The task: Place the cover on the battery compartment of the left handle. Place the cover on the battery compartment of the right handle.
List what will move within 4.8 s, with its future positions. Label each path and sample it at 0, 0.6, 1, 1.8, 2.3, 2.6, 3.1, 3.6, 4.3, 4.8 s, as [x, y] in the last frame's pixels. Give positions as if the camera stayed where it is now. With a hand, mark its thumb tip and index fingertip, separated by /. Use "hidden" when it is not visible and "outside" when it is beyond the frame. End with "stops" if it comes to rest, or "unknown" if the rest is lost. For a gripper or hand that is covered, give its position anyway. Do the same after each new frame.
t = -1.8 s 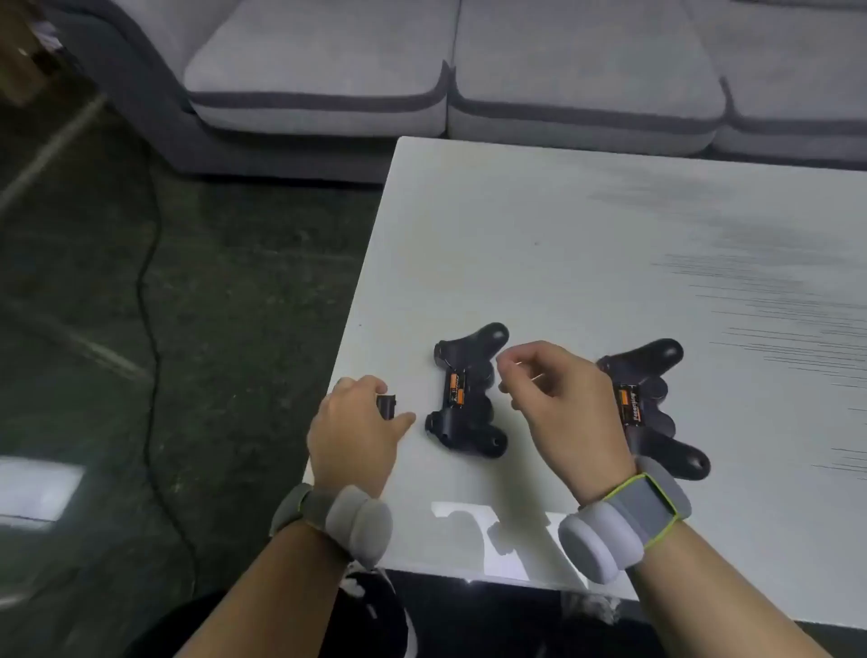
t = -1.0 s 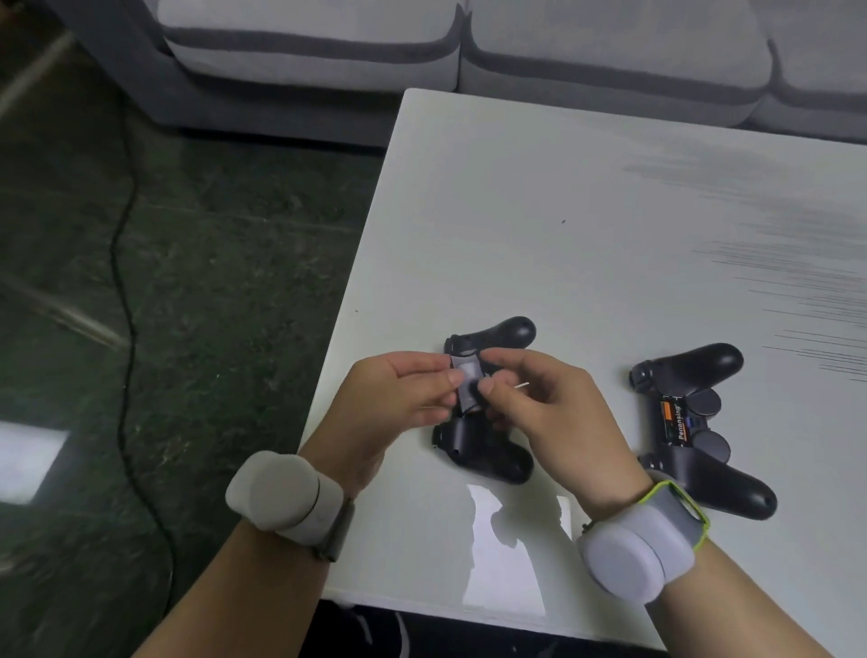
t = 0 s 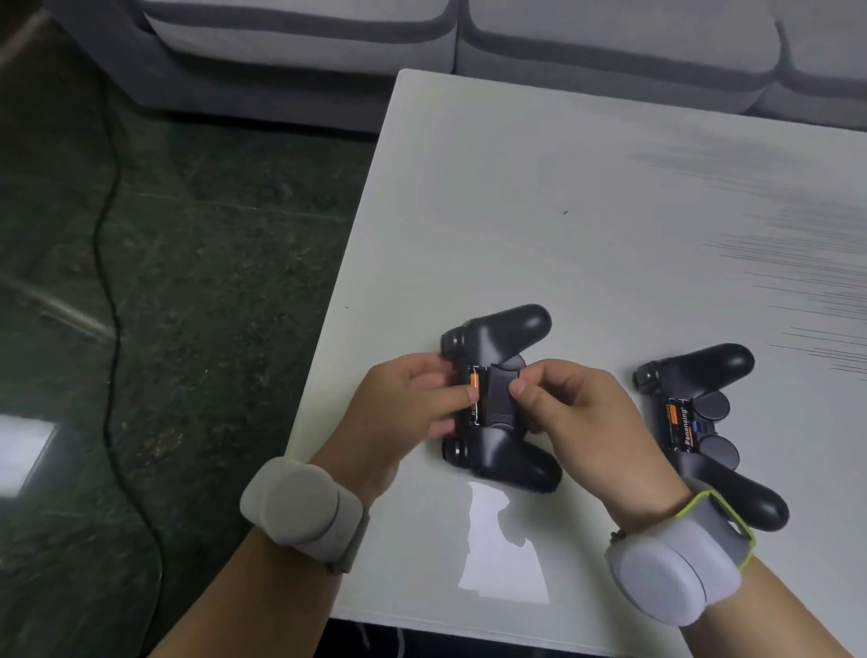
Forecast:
black game controller: [490, 397] [502, 389] [504, 390] [504, 397] [492, 411] [474, 410] [460, 407] [496, 407] stops
black battery cover: [501, 395] [504, 392] [507, 389] [499, 399] [479, 407] [463, 406] [451, 405] [457, 403] [466, 400] [466, 400]
black battery cover: hidden hidden hidden hidden hidden [588, 405] [570, 410] [571, 465] [669, 429] [756, 439]
left hand: [471, 394]/[464, 368] [480, 390]/[473, 354] [482, 390]/[475, 357] [486, 398]/[485, 356] [467, 399]/[482, 366] [457, 398]/[463, 366] [445, 388]/[431, 358] [523, 341]/[534, 330] [595, 383]/[637, 376] [691, 436]/[666, 420]
right hand: [515, 380]/[505, 399] [513, 375]/[510, 386] [520, 368]/[513, 379] [506, 384]/[522, 397] [486, 405]/[485, 372] [470, 400]/[477, 383] [576, 410]/[577, 379] [592, 424]/[573, 387] [650, 406]/[630, 384] [741, 433]/[738, 428]

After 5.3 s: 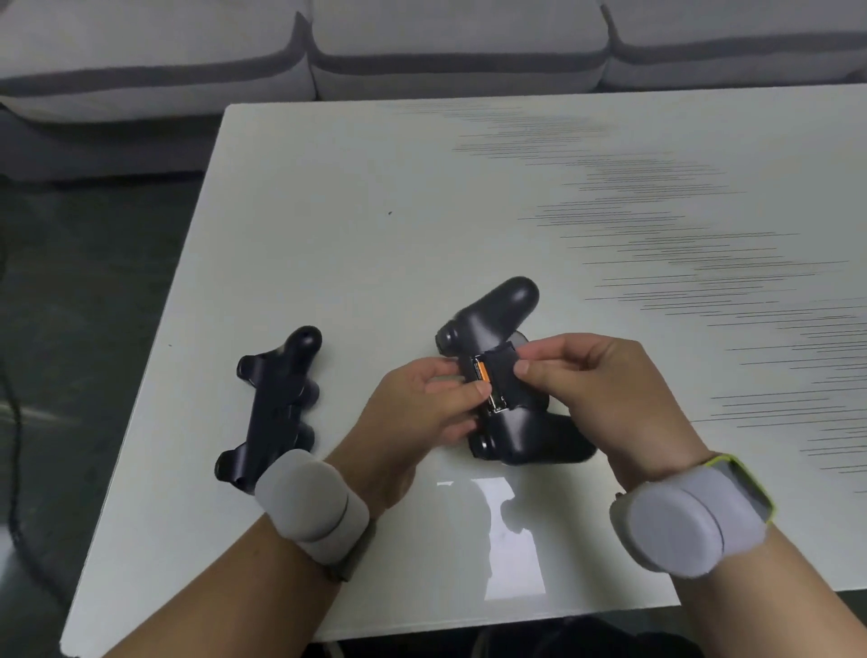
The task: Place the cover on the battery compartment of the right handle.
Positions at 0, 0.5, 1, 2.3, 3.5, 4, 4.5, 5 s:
black game controller: [499, 379] [491, 378] [489, 380] [475, 398] [479, 399] [479, 403] [463, 414] [456, 421]
black battery cover: [505, 374] [496, 375] [489, 382] [473, 402] [477, 402] [467, 403] [450, 412] [441, 420]
left hand: [482, 388]/[477, 372] [478, 389]/[466, 368] [473, 388]/[467, 370] [458, 406]/[456, 388] [461, 408]/[469, 384] [453, 399]/[476, 385] [452, 400]/[459, 404] [428, 376]/[414, 396]
right hand: [518, 364]/[513, 356] [505, 357]/[505, 362] [497, 366]/[499, 373] [486, 388]/[488, 397] [488, 386]/[491, 394] [477, 394]/[506, 348] [454, 408]/[463, 378] [466, 346]/[499, 339]

